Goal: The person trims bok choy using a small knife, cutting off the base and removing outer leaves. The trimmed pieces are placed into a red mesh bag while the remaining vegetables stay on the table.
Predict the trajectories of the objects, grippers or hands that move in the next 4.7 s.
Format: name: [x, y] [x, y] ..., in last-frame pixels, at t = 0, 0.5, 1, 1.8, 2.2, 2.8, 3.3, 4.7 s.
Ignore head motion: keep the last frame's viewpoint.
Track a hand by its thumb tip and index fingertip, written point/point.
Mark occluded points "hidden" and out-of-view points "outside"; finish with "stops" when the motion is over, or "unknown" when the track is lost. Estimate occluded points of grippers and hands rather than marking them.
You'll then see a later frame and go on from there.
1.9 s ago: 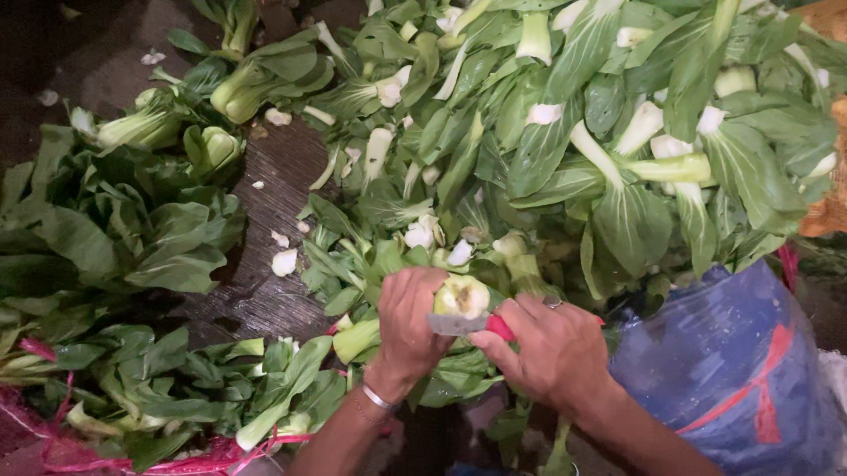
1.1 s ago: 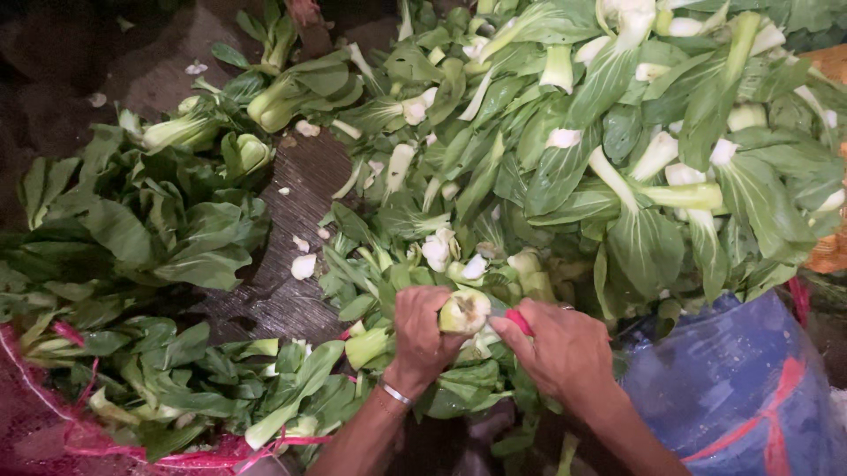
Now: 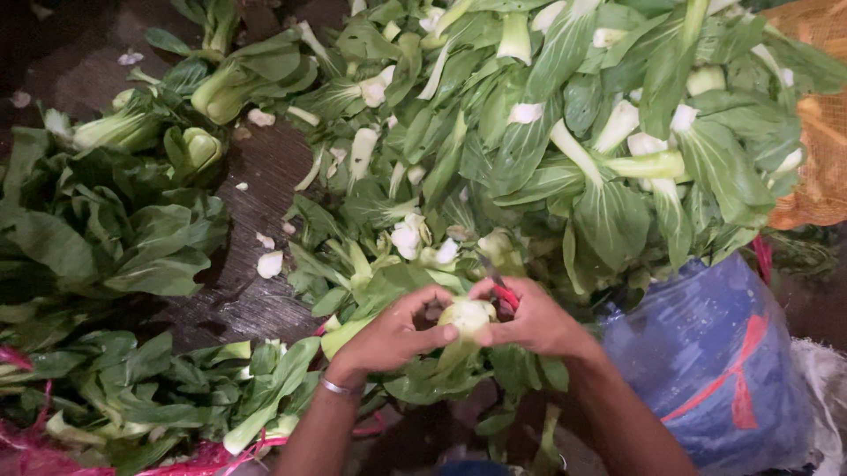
small red-handled knife: [499, 287] [502, 274] [490, 273] [497, 268] [540, 240] [554, 312] [544, 293] [461, 314]
bok choy head: [464, 327] [460, 352] [466, 317] [454, 314] [467, 252] stops
bok choy head: [238, 85] [238, 85] [238, 85] [238, 85] [238, 85] [238, 85] [253, 96] [439, 277]
left hand: [457, 336]/[458, 312] [452, 350]/[462, 322] [452, 319]/[457, 311] [471, 316]/[455, 284] [377, 233]/[352, 218] [212, 107]/[182, 71] [260, 133]/[218, 105] [454, 302]/[419, 243]
right hand: [479, 340]/[469, 304] [486, 302]/[474, 295] [468, 312]/[455, 286] [475, 282]/[469, 272] [502, 261]/[530, 220] [538, 330]/[530, 298] [524, 313]/[522, 280] [461, 329]/[486, 304]

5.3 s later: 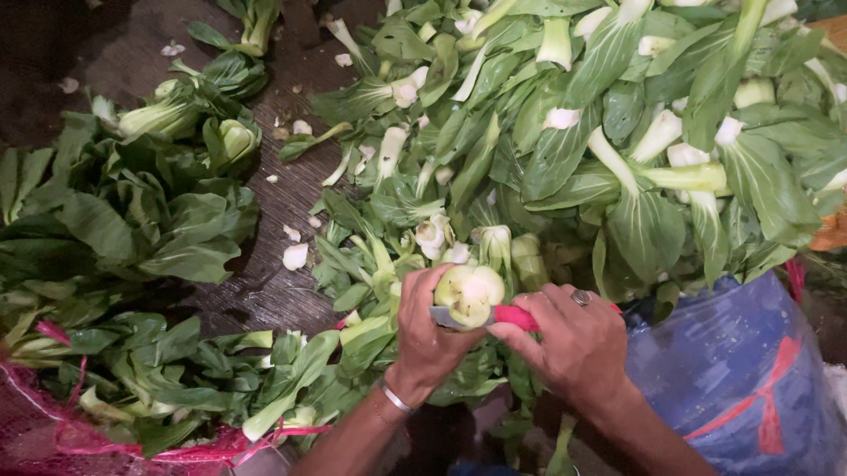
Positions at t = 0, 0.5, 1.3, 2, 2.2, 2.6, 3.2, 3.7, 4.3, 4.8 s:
small red-handled knife: [492, 315] [492, 313] [520, 309] [542, 320] [552, 329] [635, 293] [525, 347] [556, 297] [598, 228] [550, 236]
bok choy head: [468, 295] [462, 302] [485, 325] [496, 318] [497, 326] [491, 332] [485, 372] hidden hidden hidden
bok choy head: [234, 141] [234, 141] [234, 141] [234, 141] [234, 141] [234, 141] [234, 141] [230, 122] [334, 138] [438, 249]
left hand: [493, 318]/[450, 265] [482, 321]/[442, 275] [500, 364]/[482, 289] [505, 354]/[469, 268] [502, 365]/[491, 294] [483, 366]/[488, 297] [455, 365]/[459, 274] [248, 126]/[251, 129] [352, 173]/[323, 122] [443, 236]/[449, 208]
right hand: [492, 333]/[524, 311] [495, 331]/[519, 317] [493, 345]/[499, 300] [503, 347]/[507, 300] [511, 352]/[522, 307] [570, 331]/[570, 281] [510, 368]/[502, 320] [629, 208]/[658, 160] [578, 246]/[574, 238] [544, 254]/[543, 235]

